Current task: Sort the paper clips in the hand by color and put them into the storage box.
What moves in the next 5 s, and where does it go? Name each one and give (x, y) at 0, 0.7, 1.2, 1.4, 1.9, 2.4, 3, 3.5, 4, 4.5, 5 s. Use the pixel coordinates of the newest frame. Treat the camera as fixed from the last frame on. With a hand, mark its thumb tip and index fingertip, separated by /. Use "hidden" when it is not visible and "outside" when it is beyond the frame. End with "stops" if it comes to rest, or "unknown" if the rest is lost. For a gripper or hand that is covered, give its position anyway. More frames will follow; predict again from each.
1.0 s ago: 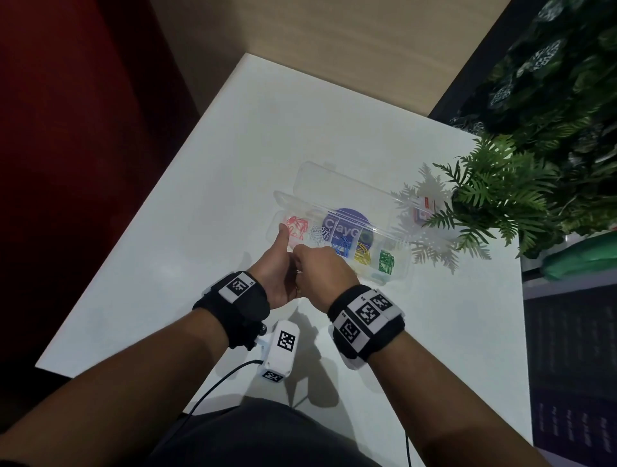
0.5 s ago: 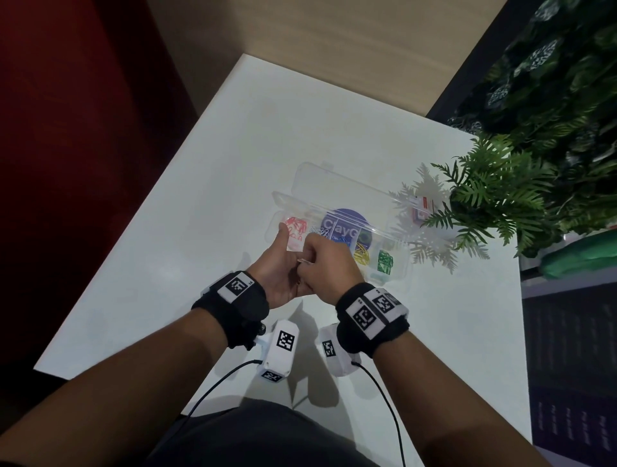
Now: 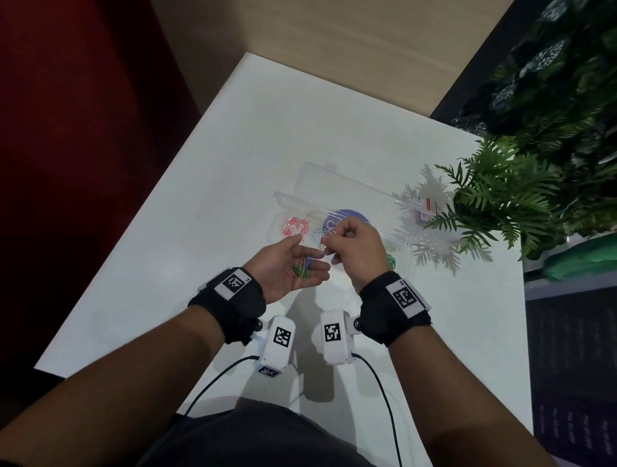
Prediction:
bunch of colored paper clips: (302, 267) (290, 257) (306, 259) (309, 263) (305, 268) (317, 261) (325, 259) (329, 257) (321, 260) (319, 269) hidden
left hand: (302, 237)/(323, 259) (288, 237)/(308, 244) (299, 233)/(326, 245) (301, 238)/(328, 250) (296, 235)/(330, 257) (306, 232)/(336, 254) (316, 231)/(341, 248) (323, 232)/(347, 249) (318, 235)/(340, 249) (319, 226)/(343, 248) (309, 221)/(325, 242)
right hand: (326, 243)/(338, 240) (331, 226)/(327, 224) (313, 270)/(303, 251) (325, 267)/(317, 261) (313, 274)/(292, 269) (331, 251)/(334, 250) (401, 248)/(400, 248) (339, 263)/(334, 259) (370, 250)/(372, 250) (328, 258)/(326, 257) (351, 237)/(351, 237)

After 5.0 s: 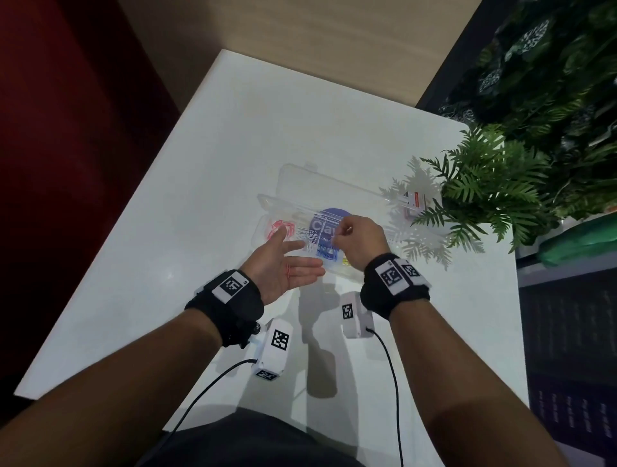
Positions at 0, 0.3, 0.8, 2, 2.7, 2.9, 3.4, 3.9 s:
clear plastic storage box with hinged lid: (326, 242) (326, 242) (326, 242) (326, 242) (321, 271) stops
left hand: (290, 226)/(309, 246) (279, 221)/(301, 240) (267, 216)/(297, 233) (246, 203)/(253, 206) (269, 258)/(272, 224) (273, 259)/(288, 247) (269, 276)/(286, 249) (287, 289)/(293, 248)
right hand: (336, 239)/(335, 239) (324, 243)/(323, 239) (286, 251)/(279, 255) (427, 247)/(402, 247) (384, 280)/(379, 268) (381, 282)/(375, 271) (364, 299)/(375, 271) (347, 307)/(364, 274)

